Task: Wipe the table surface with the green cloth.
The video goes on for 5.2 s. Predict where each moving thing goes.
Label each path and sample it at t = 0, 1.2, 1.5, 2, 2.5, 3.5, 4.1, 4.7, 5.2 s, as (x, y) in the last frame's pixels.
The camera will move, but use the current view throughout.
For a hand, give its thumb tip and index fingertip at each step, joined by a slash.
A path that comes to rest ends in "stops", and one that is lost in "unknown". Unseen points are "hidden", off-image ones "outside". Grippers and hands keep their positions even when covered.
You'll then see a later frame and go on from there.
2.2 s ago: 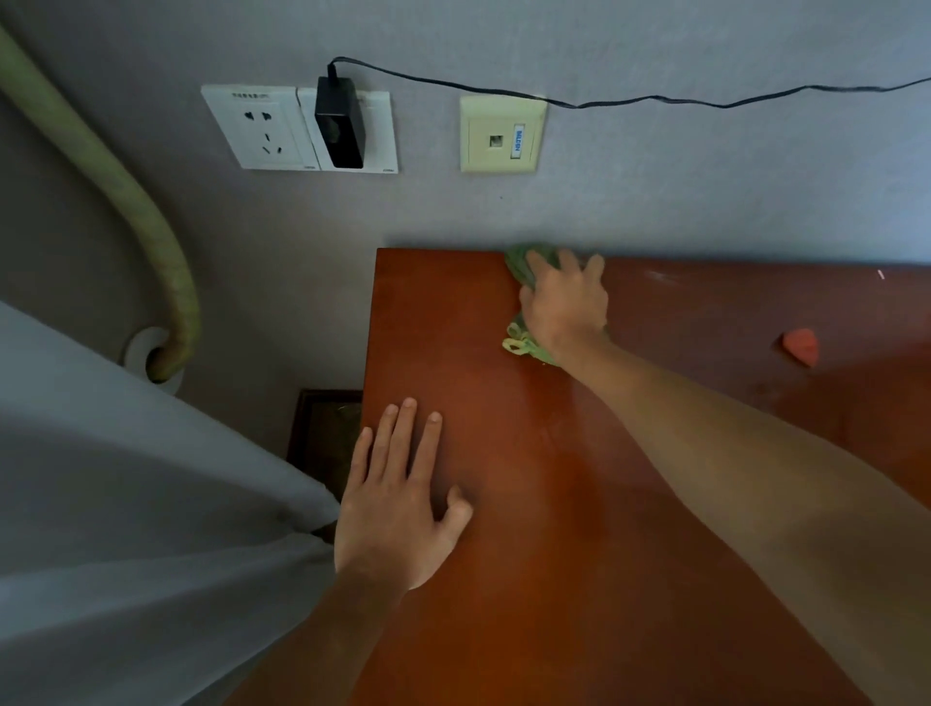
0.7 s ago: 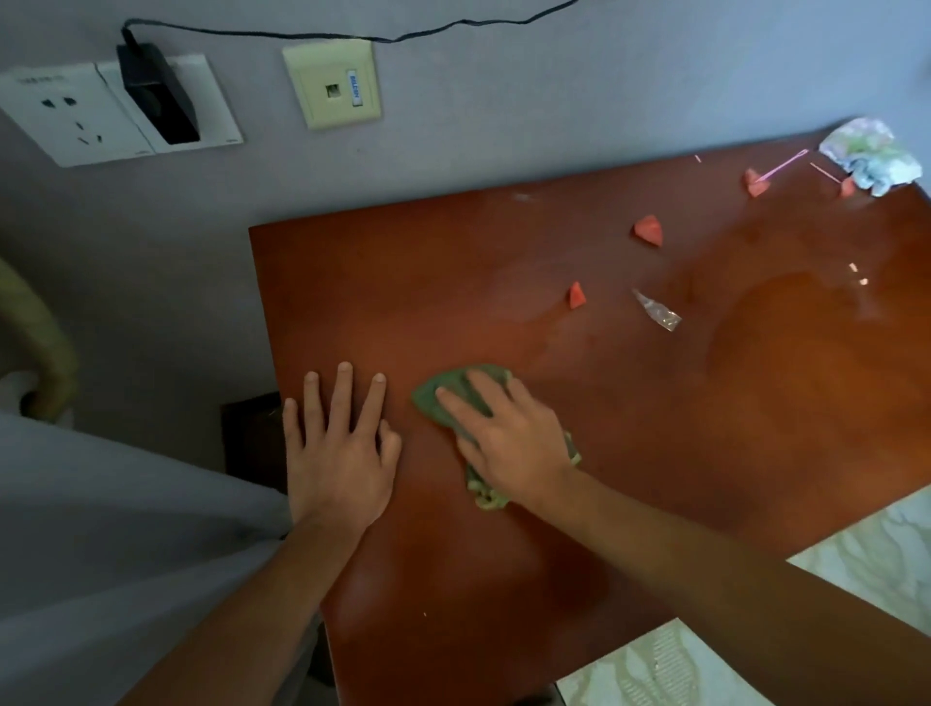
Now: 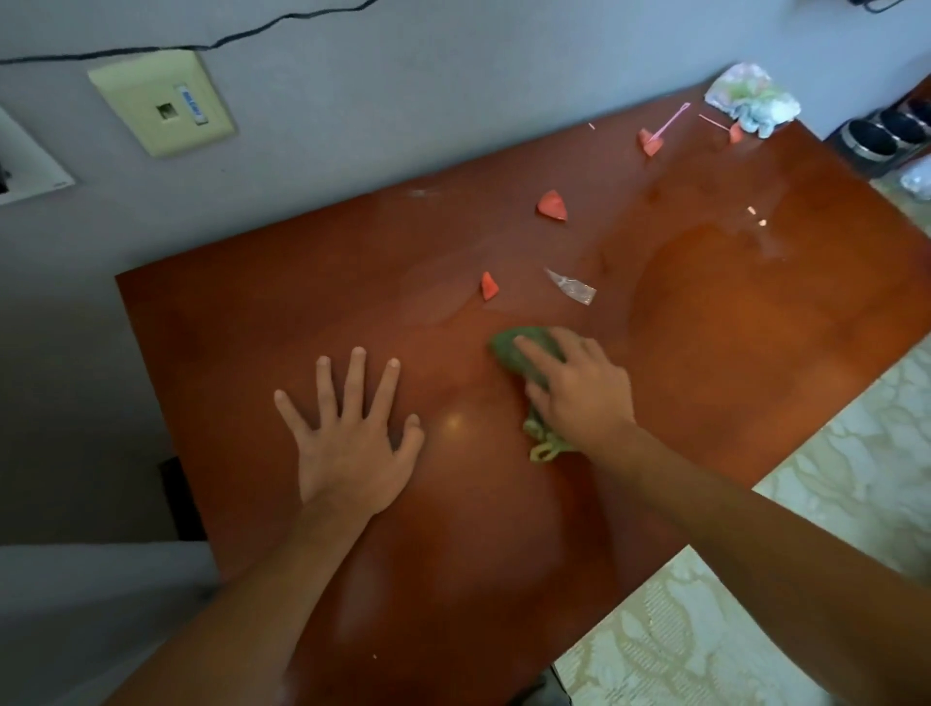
green cloth: (541, 378) (534, 307) (426, 353) (411, 329) (413, 256) (462, 253) (547, 268) (541, 260) (644, 218)
small watermelon piece: (489, 287) (544, 238) (541, 241) (541, 241) (541, 241) (541, 241) (641, 235) (655, 225) (644, 238)
clear plastic wrapper: (573, 288) (622, 268) (632, 264) (632, 264) (632, 264) (632, 264) (643, 267) (633, 259) (622, 259)
left hand: (413, 410)/(389, 354) (407, 412)/(390, 366) (408, 415)/(389, 370) (406, 421)/(390, 376) (414, 344)/(398, 297) (414, 334)/(395, 290) (488, 315)/(464, 270) (486, 311)/(458, 279) (571, 323)/(570, 296)
right hand: (530, 376)/(521, 338) (535, 282)/(546, 271) (408, 362)/(390, 323) (395, 337)/(366, 307) (401, 253)/(377, 224) (449, 250)/(438, 216) (540, 269)/(530, 234) (532, 267)/(507, 239) (648, 208)/(664, 158)

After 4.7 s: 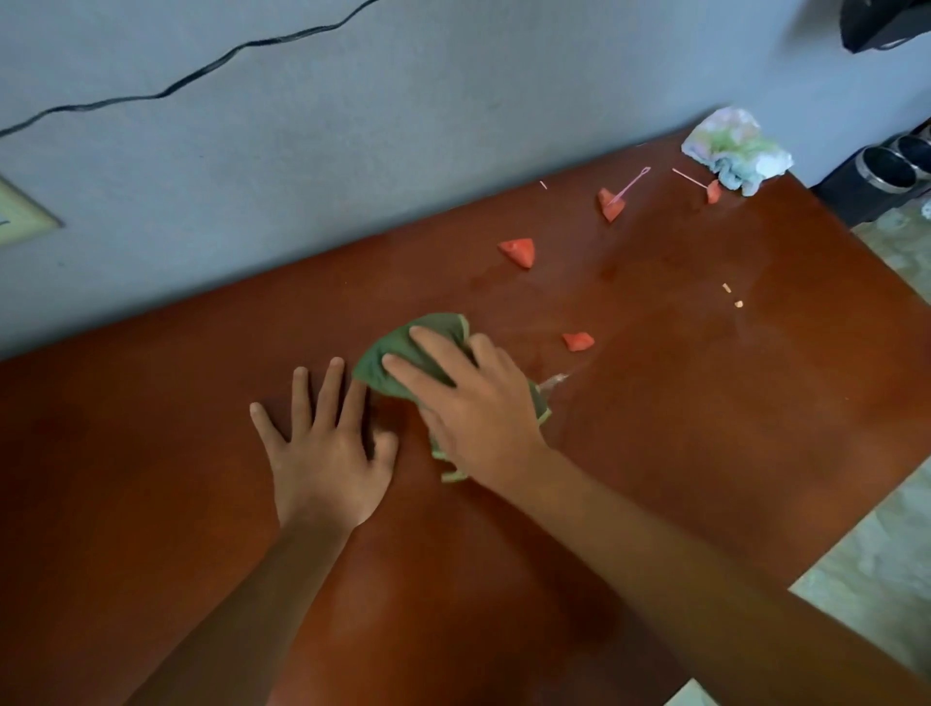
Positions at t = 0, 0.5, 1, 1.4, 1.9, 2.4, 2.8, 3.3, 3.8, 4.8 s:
green cloth: (439, 378) (557, 343) (560, 422) (564, 404) (530, 398) (528, 336) (502, 304) (508, 262) (455, 285) (526, 216)
large watermelon chunk: (519, 252) (519, 252) (519, 252) (519, 252) (519, 252) (519, 252) (523, 249) (560, 235) (619, 226) (619, 226)
small watermelon piece: (579, 342) (579, 342) (579, 342) (618, 286) stops
clear plastic wrapper: (551, 383) (553, 364) (554, 351) (656, 297) stops
left hand: (384, 426)/(360, 380) (477, 454)/(483, 414) (481, 466)/(471, 410) (452, 462)/(444, 436) (369, 481)/(356, 432) (354, 476)/(340, 415) (441, 390)/(423, 331) (447, 375)/(428, 319) (426, 380)/(397, 338) (462, 341)/(441, 307)
right hand: (428, 387)/(397, 354) (560, 333)/(582, 270) (545, 409)/(523, 383) (555, 396)/(545, 358) (495, 381)/(496, 342) (504, 319)/(508, 283) (480, 291)/(477, 259) (497, 248)/(506, 225) (435, 291)/(421, 259) (519, 197)/(525, 187)

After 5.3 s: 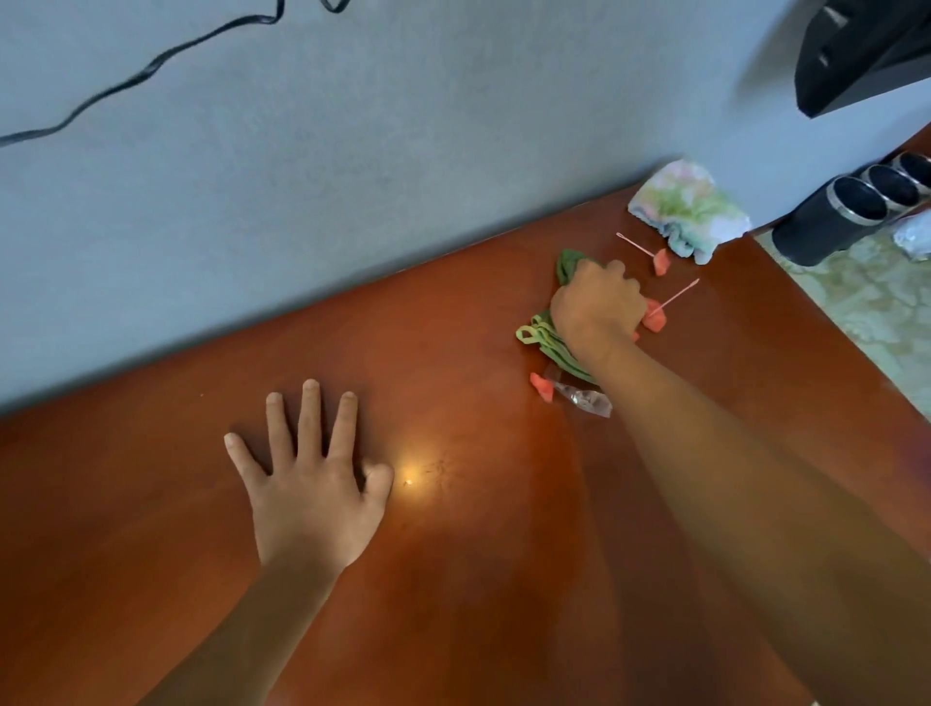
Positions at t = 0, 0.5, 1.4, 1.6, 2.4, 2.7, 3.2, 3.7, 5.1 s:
green cloth: (570, 313) (461, 381) (571, 437) (628, 386) (666, 484) (645, 586) (710, 592) (770, 569) (609, 472)
large watermelon chunk: (545, 313) (545, 313) (545, 313) (622, 320) (621, 310) stops
left hand: (367, 461)/(340, 404) (360, 453)/(341, 403) (368, 466)/(407, 432) (365, 472)/(412, 432) (395, 465)/(408, 419) (543, 558)/(566, 509) (594, 587)/(557, 492) (620, 558)/(612, 494) (555, 472)/(537, 424)
right hand: (581, 287)/(589, 275) (440, 374)/(427, 333) (550, 424)/(538, 396) (611, 368)/(600, 340) (646, 473)/(646, 432) (624, 597)/(606, 549) (691, 604)/(668, 560) (742, 573)/(722, 531) (573, 478)/(550, 429)

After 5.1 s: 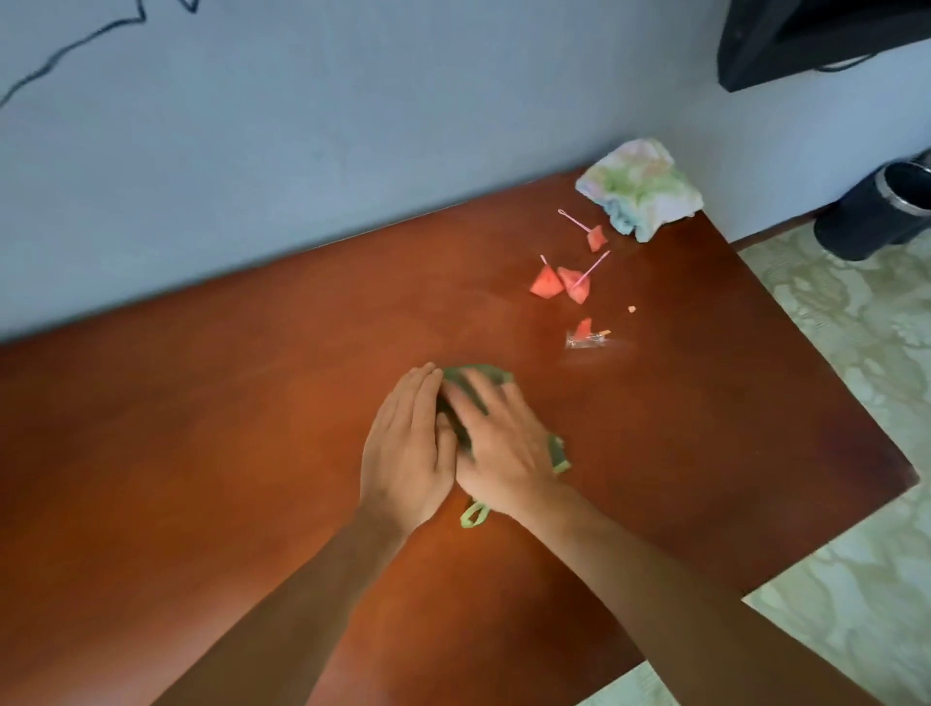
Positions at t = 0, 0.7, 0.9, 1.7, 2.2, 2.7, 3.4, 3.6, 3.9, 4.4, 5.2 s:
green cloth: (492, 422) (459, 332) (486, 355) (412, 302) (392, 274) (122, 336) (320, 319) (169, 364) (148, 362) (318, 306) (484, 268)
left hand: (434, 414)/(432, 375) (509, 346)/(500, 308) (513, 390)/(526, 352) (454, 335)/(456, 285) (419, 313)/(435, 260) (160, 377)/(145, 308) (349, 352)/(336, 295) (204, 391)/(182, 333) (208, 342)/(103, 332) (328, 341)/(321, 265) (486, 295)/(480, 233)
right hand: (455, 424)/(444, 380) (572, 435)/(572, 396) (574, 434)/(574, 396) (482, 405)/(495, 364) (411, 406)/(442, 354) (418, 402)/(448, 354) stops

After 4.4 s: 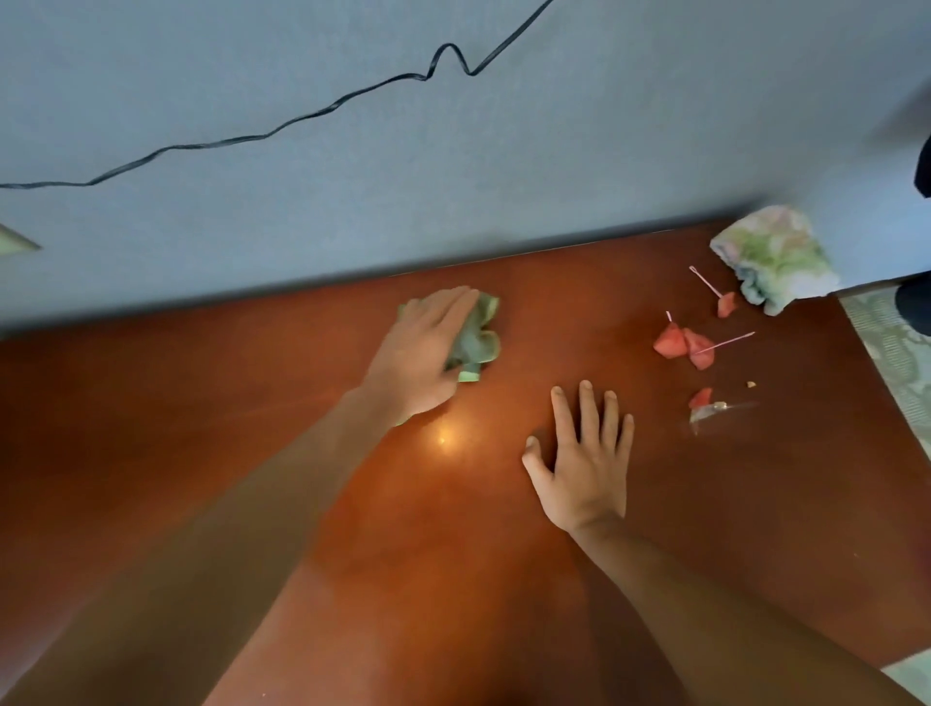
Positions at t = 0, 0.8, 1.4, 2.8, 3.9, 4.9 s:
green cloth: (460, 333) (621, 323) (556, 310) (658, 264) (664, 313) (685, 397)
large watermelon chunk: (671, 341) (671, 341) (671, 341) (671, 341) (671, 341) (730, 401)
watermelon chunk with pink pick: (700, 348) (700, 348) (700, 348) (700, 348) (700, 348) (747, 419)
clear plastic wrapper: (708, 412) (708, 412) (708, 412) (708, 412) (708, 412) (755, 432)
left hand: (462, 368)/(470, 294) (619, 350)/(625, 287) (584, 337)/(553, 279) (666, 281)/(684, 232) (664, 346)/(680, 286) (699, 435)/(688, 371)
right hand: (535, 438)/(561, 394) (537, 442)/(561, 394) (536, 447)/(562, 399) (680, 491)/(694, 465) (681, 490)/(696, 464) (715, 502)/(722, 498)

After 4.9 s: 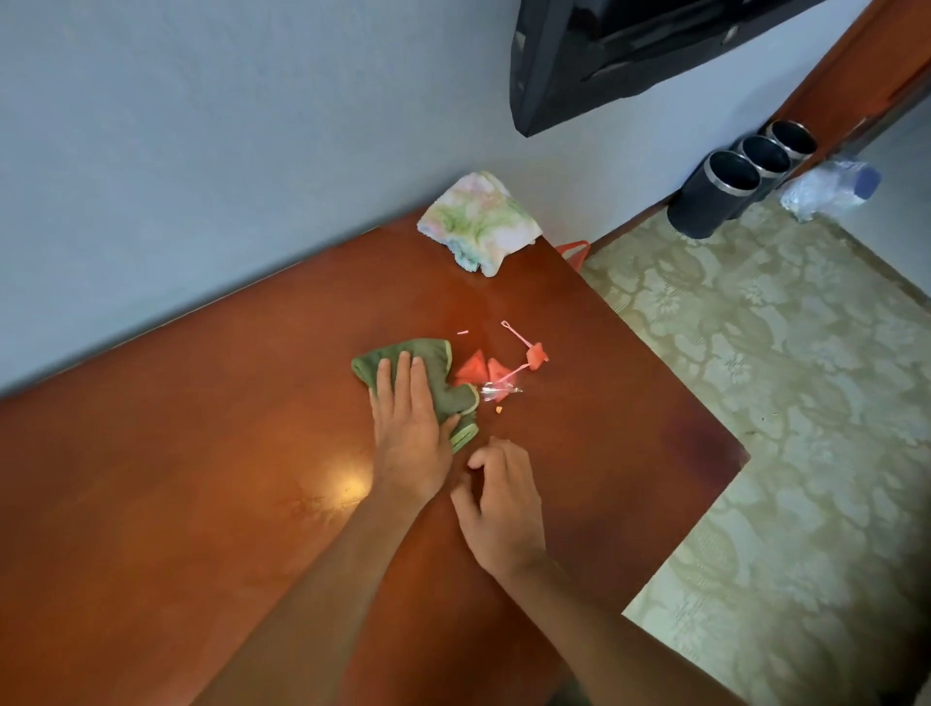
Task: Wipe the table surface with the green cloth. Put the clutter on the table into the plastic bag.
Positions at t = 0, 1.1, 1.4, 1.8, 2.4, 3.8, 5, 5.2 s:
green cloth: (422, 384) (466, 393) (474, 371) (504, 333) (450, 359) (512, 322) (444, 405) (444, 405)
large watermelon chunk: (471, 370) (487, 347) (496, 337) (525, 309) (530, 304) (556, 300) (557, 301) (566, 296)
small watermelon piece: hidden (481, 354) (483, 337) (513, 305) (511, 307) (541, 313) hidden hidden
watermelon chunk with pink pick: (500, 378) (491, 376) (504, 362) (529, 332) (534, 329) (553, 333) (567, 326) hidden
small watermelon chunk with pink fork: (535, 355) (535, 355) (536, 357) (557, 349) (553, 352) (561, 356) hidden hidden
clear plastic wrapper: (496, 392) (491, 372) (496, 356) (519, 322) (510, 332) (544, 345) hidden hidden
tiny pink stick fragment: (463, 332) (463, 332) (463, 332) (463, 332) (463, 332) (508, 300) (521, 291) (521, 291)
left hand: (450, 415)/(414, 358) (516, 402)/(435, 375) (522, 377)/(444, 356) (542, 343)/(478, 315) (464, 385)/(441, 335) (524, 350)/(505, 305) (580, 309)/(537, 292) (588, 299)/(547, 284)
right hand: (468, 478)/(474, 471) (603, 412)/(598, 366) (587, 330)/(576, 296) (587, 293)/(571, 276) (572, 305)/(561, 277) (587, 294)/(564, 278) (581, 272)/(559, 269) (580, 273)/(561, 267)

